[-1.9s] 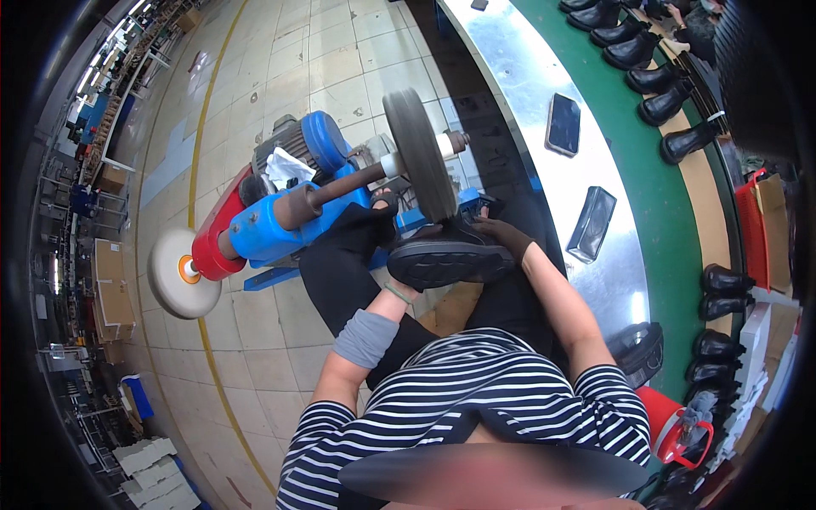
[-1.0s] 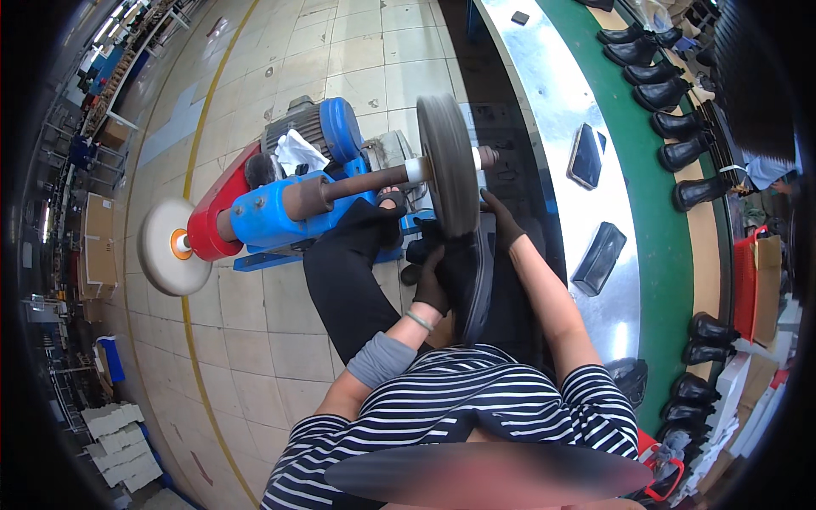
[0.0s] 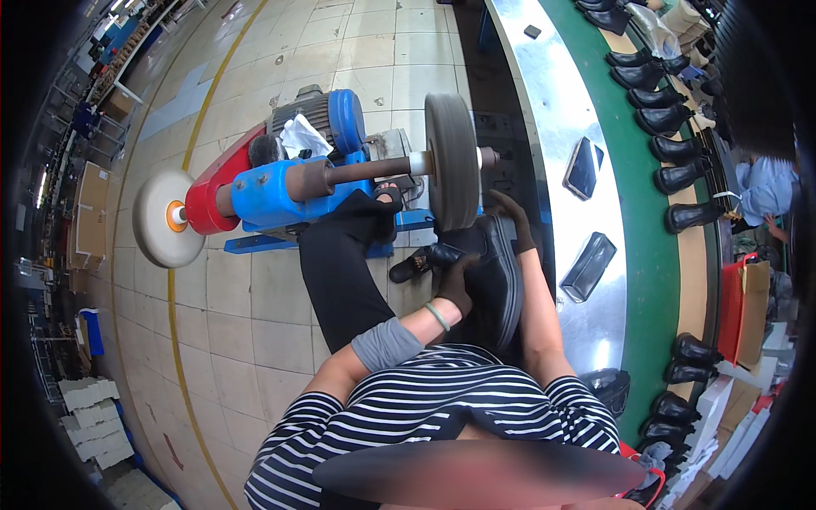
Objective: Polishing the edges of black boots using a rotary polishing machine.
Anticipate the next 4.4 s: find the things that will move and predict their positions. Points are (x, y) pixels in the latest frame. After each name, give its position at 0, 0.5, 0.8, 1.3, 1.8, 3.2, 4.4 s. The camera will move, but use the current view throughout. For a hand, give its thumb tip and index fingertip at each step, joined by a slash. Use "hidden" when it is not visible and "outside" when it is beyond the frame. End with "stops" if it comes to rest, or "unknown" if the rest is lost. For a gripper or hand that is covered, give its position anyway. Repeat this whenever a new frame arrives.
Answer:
black ankle boot: (487, 274) (505, 273) (471, 250) (482, 256) (458, 246) (493, 254) (696, 318)
left hand: (478, 279)/(478, 259) (467, 258)/(477, 257) (459, 219)/(476, 213) (456, 217)/(473, 208) (424, 214)/(440, 205) (477, 250)/(475, 229) (441, 258)/(446, 261)
right hand: (505, 200)/(492, 191) (505, 255)/(541, 212) (459, 259)/(473, 216) (508, 280)/(520, 248) (489, 252)/(480, 226) (509, 321)/(537, 273) (675, 245)/(662, 240)

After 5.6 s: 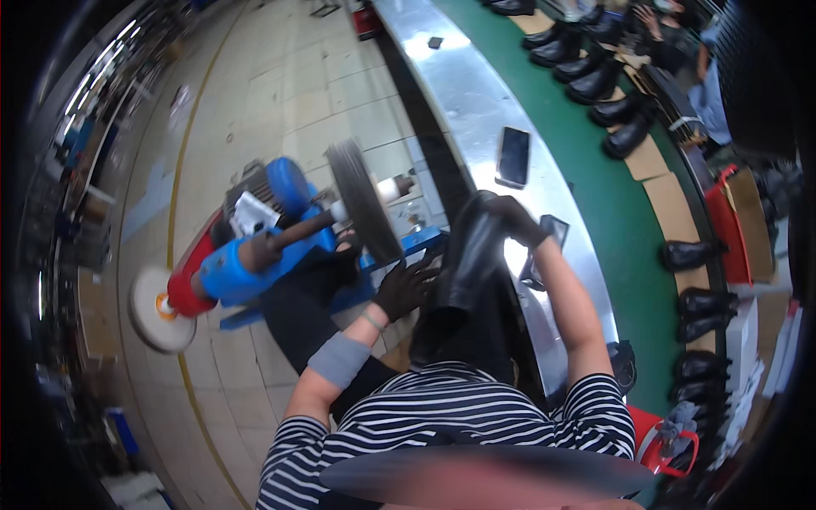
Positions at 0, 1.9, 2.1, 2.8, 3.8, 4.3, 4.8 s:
black ankle boot: (464, 270) (412, 291) (416, 291) (444, 273) (418, 302) (422, 295) (462, 280)
left hand: (414, 267)/(430, 267) (383, 257)/(403, 251) (378, 253)/(399, 247) (398, 245)/(415, 249) (369, 256)/(388, 248) (372, 247)/(388, 236) (399, 290)/(402, 276)
right hand: (496, 207)/(483, 203) (449, 199)/(412, 201) (422, 204)/(399, 204) (443, 317)/(442, 298) (443, 332)/(399, 279) (452, 334)/(420, 277) (512, 301)/(497, 267)

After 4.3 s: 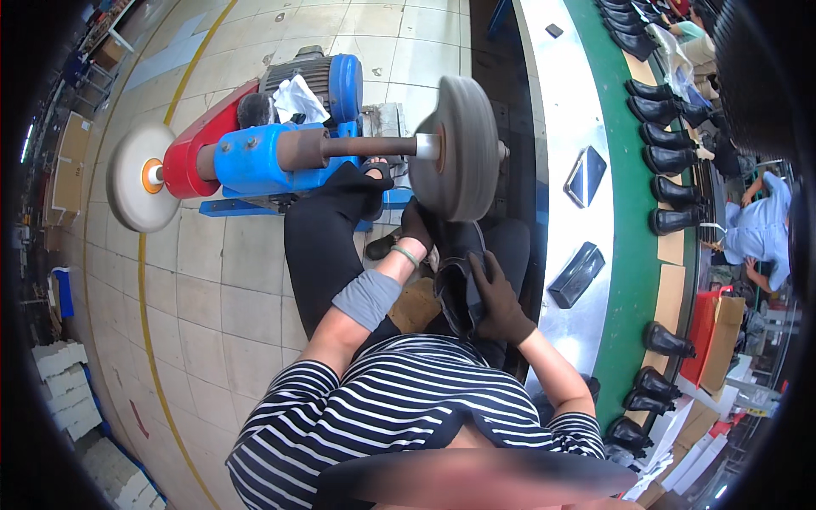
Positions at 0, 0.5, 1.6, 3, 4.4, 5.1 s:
black ankle boot: (459, 270) (512, 276) (441, 232) (444, 256) (480, 259) (461, 237)
left hand: (416, 193)/(435, 189) (438, 256)/(446, 241) (429, 182)/(452, 189) (423, 217)/(436, 218) (464, 226)/(475, 229) (473, 238)/(477, 220)
right hand: (473, 320)/(473, 255) (541, 314)/(538, 275) (455, 208)/(450, 201) (474, 178)/(454, 182) (517, 208)/(522, 190) (457, 259)/(472, 220)

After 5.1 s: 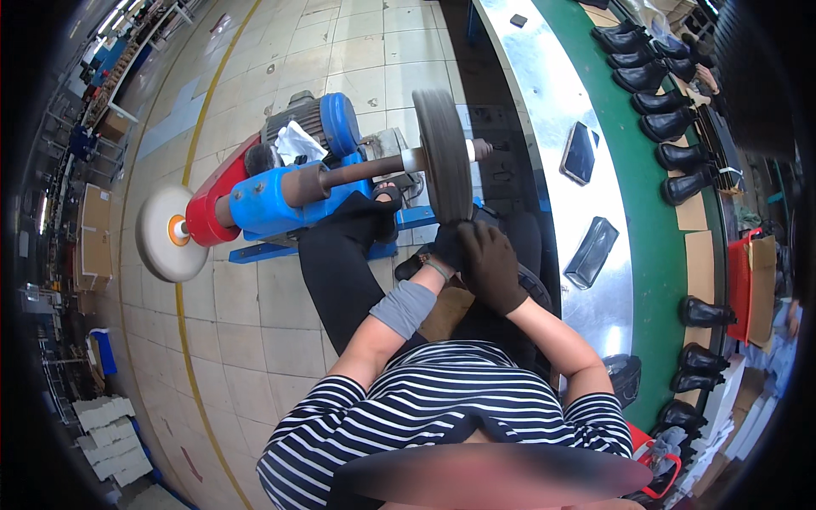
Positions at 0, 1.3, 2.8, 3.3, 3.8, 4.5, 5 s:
black ankle boot: (462, 245) (435, 250) (682, 269) (711, 336) stops
black wrapped polishing wax block: (590, 252) (590, 252) (590, 252) (590, 252) (606, 245) (543, 232) (462, 210)
left hand: (481, 244)/(483, 226) (444, 243)/(440, 232) (549, 352)/(582, 306) (522, 293)/(528, 283) (482, 264)/(490, 262) (503, 288)/(500, 247) (467, 247)/(475, 235)
right hand: (462, 267)/(466, 226) (474, 273)/(473, 255) (639, 306)/(634, 257) (650, 272)/(656, 272) (613, 224)/(644, 227) (536, 227)/(570, 202) (439, 229)/(481, 184)

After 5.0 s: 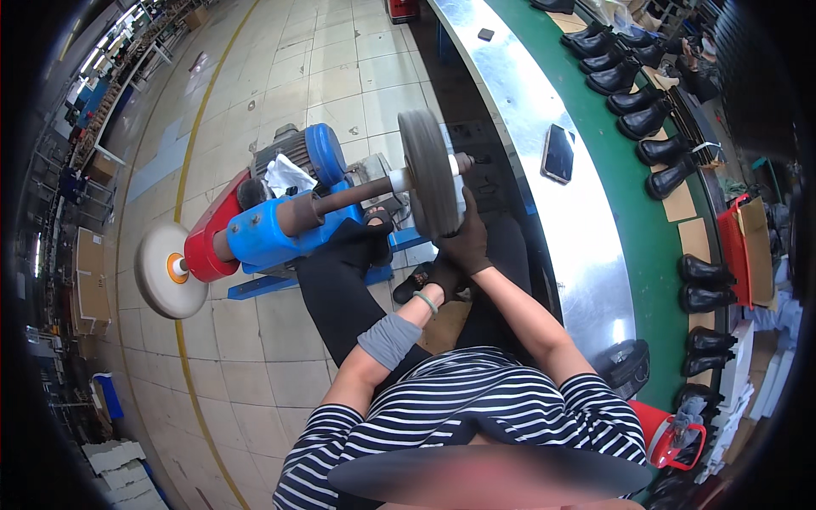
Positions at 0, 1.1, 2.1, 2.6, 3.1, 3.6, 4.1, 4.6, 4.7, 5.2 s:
black ankle boot: (671, 177) (671, 177) (671, 177) (694, 191) (599, 194) (440, 263) (456, 267) (468, 273) (467, 266) (450, 265)
black wrapped polishing wax block: (453, 217) (448, 229) (588, 237) stops
left hand: (462, 252)/(468, 240) (459, 253)/(458, 237) (469, 273)/(469, 266) (471, 274)/(472, 266) (474, 248)/(481, 245) (424, 226)/(427, 217) (431, 240)/(450, 236) (422, 237)/(449, 231) (426, 235)/(453, 230) (408, 220)/(433, 216)
right hand: (433, 235)/(467, 189) (438, 241)/(480, 192) (662, 199)/(649, 203) (687, 213)/(689, 212) (651, 196)/(642, 183) (446, 196)/(429, 202) (490, 193)/(456, 203) (475, 194)/(441, 207) (500, 191)/(459, 199) (477, 179)/(448, 179)

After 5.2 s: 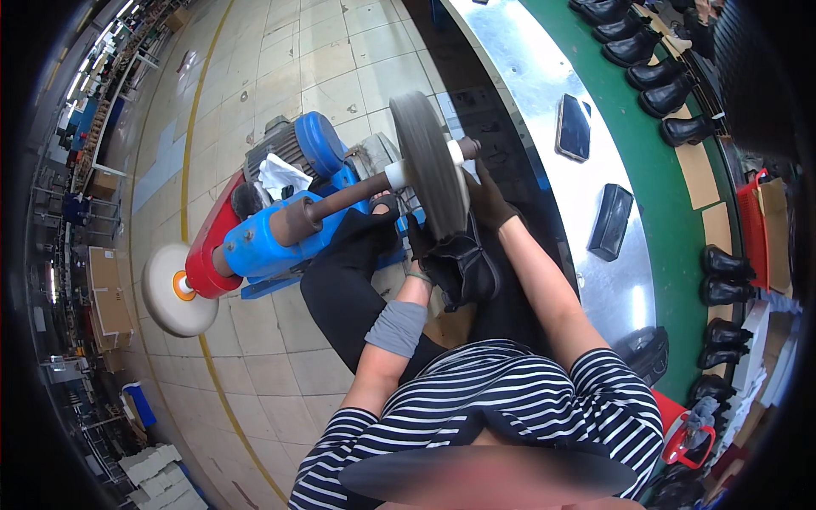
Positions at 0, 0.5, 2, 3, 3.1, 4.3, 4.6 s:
black ankle boot: (456, 261) (477, 272) (427, 261) (465, 305) (464, 307) (443, 257) (456, 265)
left hand: (407, 213)/(434, 203) (445, 230)/(460, 225) (435, 220)/(452, 215) (425, 316)/(438, 297) (426, 323)/(439, 306) (421, 233)/(434, 230) (431, 248)/(442, 241)
right hand: (479, 162)/(446, 164) (487, 232)/(464, 215) (464, 293)/(422, 240) (512, 261)/(499, 248) (506, 268)/(491, 258) (466, 184)/(453, 199) (459, 176)/(444, 186)

